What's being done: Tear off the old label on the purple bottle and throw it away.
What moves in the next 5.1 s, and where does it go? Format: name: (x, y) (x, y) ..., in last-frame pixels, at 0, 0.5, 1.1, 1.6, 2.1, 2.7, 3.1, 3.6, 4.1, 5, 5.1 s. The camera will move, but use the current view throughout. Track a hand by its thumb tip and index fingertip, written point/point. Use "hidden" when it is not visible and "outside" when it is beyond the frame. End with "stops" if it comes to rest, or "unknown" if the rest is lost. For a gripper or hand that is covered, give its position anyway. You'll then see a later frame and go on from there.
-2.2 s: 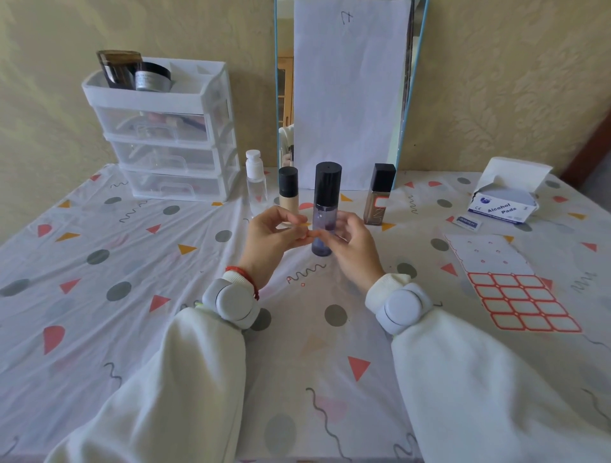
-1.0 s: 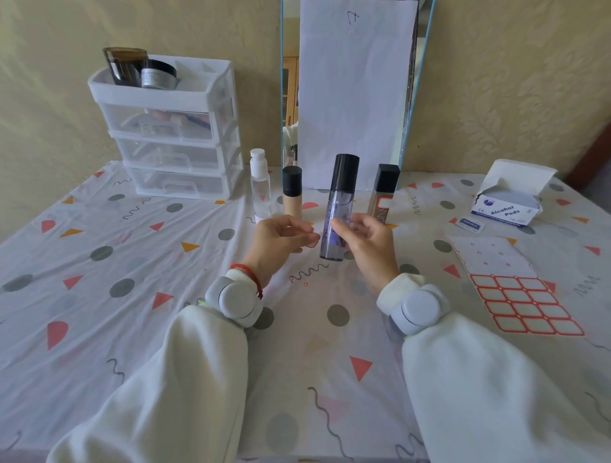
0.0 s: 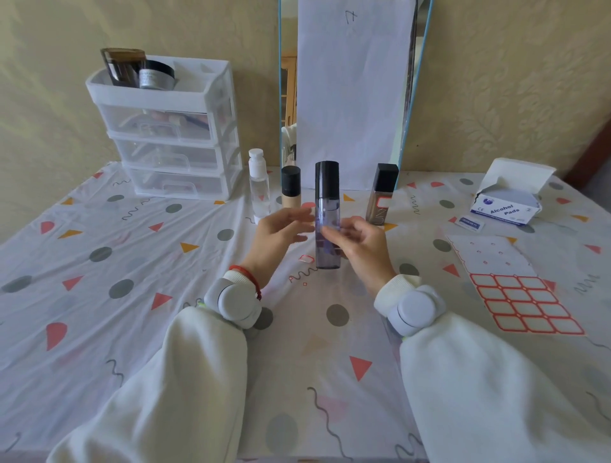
purple bottle with black cap: (327, 215) (316, 223) stops
right hand: (322, 226)/(329, 226) (310, 235)/(320, 230) (309, 237)/(321, 235) (310, 234)/(323, 232) (308, 236)/(323, 236) (311, 234)/(322, 234) (309, 237)/(321, 234) (311, 235)/(321, 234) (319, 230)/(311, 239) (316, 231)/(310, 228) (318, 229)/(311, 230)

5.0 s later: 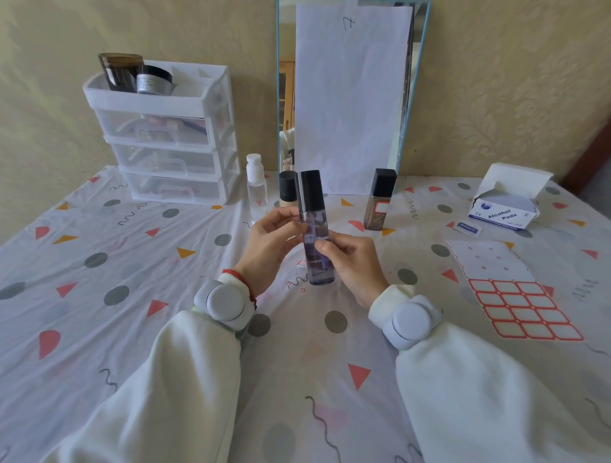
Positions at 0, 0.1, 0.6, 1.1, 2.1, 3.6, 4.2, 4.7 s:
purple bottle with black cap: (315, 227) (316, 227) (315, 228) (316, 227) (316, 227) (320, 199) stops
small red-bordered white label: (303, 263) (303, 263) (303, 263) (303, 263) (303, 263) (303, 263) (299, 266) (316, 237)
left hand: (304, 228)/(306, 216) (304, 228)/(307, 215) (304, 229)/(307, 215) (304, 229)/(308, 216) (300, 229)/(307, 229) (301, 246)/(303, 251) (295, 240)/(302, 251) (307, 237)/(298, 235)
right hand: (314, 236)/(308, 234) (317, 235)/(309, 235) (315, 236)/(308, 238) (317, 234)/(309, 241) (318, 234)/(311, 247) (322, 222)/(333, 211) (302, 263)/(303, 262) (321, 234)/(320, 242)

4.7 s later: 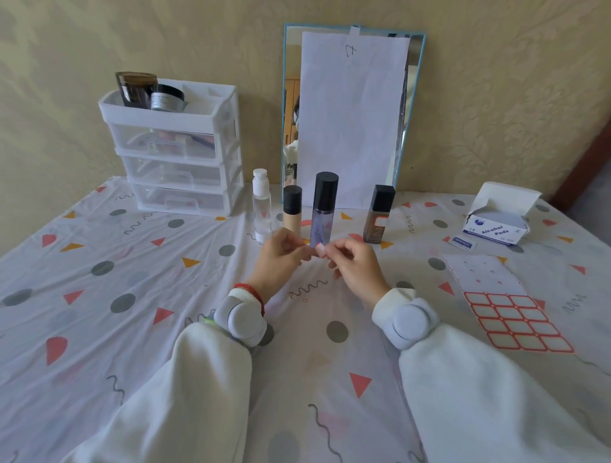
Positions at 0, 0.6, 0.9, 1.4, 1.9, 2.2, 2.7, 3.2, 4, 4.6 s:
small red-bordered white label: (320, 249) (325, 251) (325, 248) (326, 246) (323, 249) (324, 248) (321, 249) (325, 248) (434, 292) outside
left hand: (310, 249)/(301, 247) (318, 252)/(314, 250) (318, 250)/(318, 244) (320, 250)/(323, 243) (317, 248)/(320, 250) (316, 247)/(320, 249) (314, 251)/(319, 252) (317, 251)/(320, 252) (411, 275)/(414, 278) outside
right hand: (322, 246)/(321, 254) (325, 253)/(317, 254) (325, 252)/(318, 254) (328, 248)/(321, 251) (322, 251)/(319, 251) (326, 251)/(321, 254) (318, 255)/(319, 249) (322, 250)/(323, 248) (422, 276)/(427, 280) outside

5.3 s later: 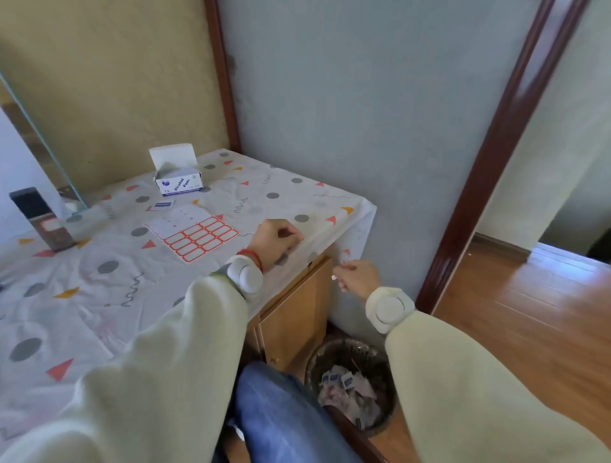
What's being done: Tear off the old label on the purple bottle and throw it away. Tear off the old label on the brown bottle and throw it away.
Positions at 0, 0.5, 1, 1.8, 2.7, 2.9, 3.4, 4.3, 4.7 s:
left hand: (297, 237)/(297, 242) (298, 234)/(294, 241) (277, 231)/(270, 248) (80, 255)/(70, 283) outside outside outside outside outside
right hand: (336, 274)/(336, 279) (345, 296)/(352, 307) (312, 236)/(324, 256) (128, 234)/(135, 256) (14, 256)/(25, 275) (8, 255)/(16, 271) (23, 280)/(29, 280) outside outside

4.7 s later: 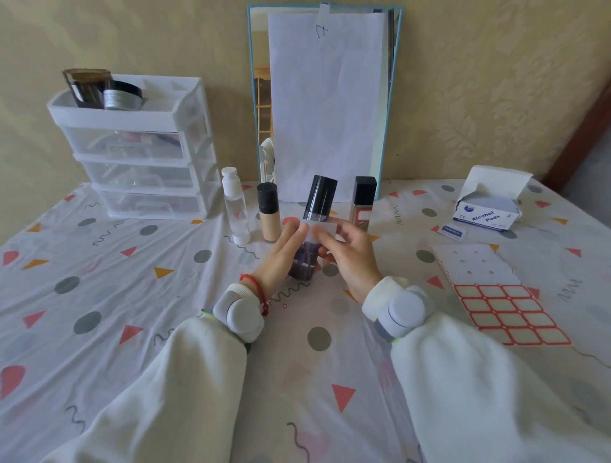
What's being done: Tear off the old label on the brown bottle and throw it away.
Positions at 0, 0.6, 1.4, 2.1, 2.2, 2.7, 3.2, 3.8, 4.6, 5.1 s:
white alcohol wipe: (321, 230) (321, 234) (323, 237) (322, 234) (325, 236) (328, 234) (324, 240) (316, 242) (323, 237) (326, 234)
left hand: (314, 229)/(312, 232) (316, 242)/(314, 235) (321, 259)/(313, 240) stops
right hand: (315, 225)/(316, 221) (318, 227)/(315, 228) (312, 229)/(314, 228) (314, 226)/(309, 229) (315, 231)/(310, 234) (317, 228)/(313, 245) (314, 231)/(308, 239) (306, 233)/(307, 232) (311, 233)/(309, 238) (316, 225)/(314, 243)

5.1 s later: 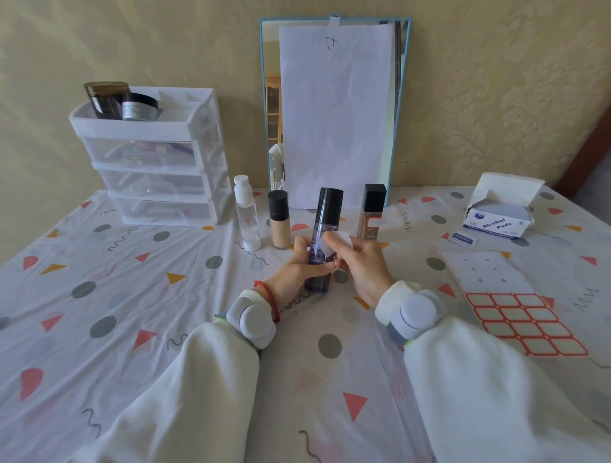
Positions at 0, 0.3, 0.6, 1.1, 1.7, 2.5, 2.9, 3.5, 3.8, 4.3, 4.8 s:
purple bottle with black cap: (324, 240) (322, 240) (324, 240) (314, 229) (310, 223) (320, 219) (309, 204) stops
white alcohol wipe: (336, 242) (339, 243) (337, 238) (349, 239) hidden hidden hidden hidden hidden hidden hidden
brown square bottle with black cap: (370, 214) (370, 214) (370, 214) (370, 214) (370, 214) (370, 214) (370, 214) (370, 214) (370, 214) (373, 216) (341, 232)
left hand: (334, 264)/(318, 247) (336, 264)/(321, 248) (335, 265)/(319, 251) (324, 254)/(314, 235) (318, 248)/(314, 226) (322, 249)/(324, 221) (314, 249)/(309, 245) (321, 257)/(317, 254) (323, 256)/(321, 253) (326, 255)/(320, 250) (322, 240)/(329, 247)
right hand: (327, 233)/(324, 251) (330, 235)/(326, 255) (330, 228)/(332, 257) (341, 238)/(338, 249) (326, 271)/(336, 256) (311, 231)/(320, 227) (301, 219)/(312, 214) (339, 228)/(351, 229) (356, 225)/(386, 210) (356, 229)/(372, 222) (323, 243)/(333, 238)

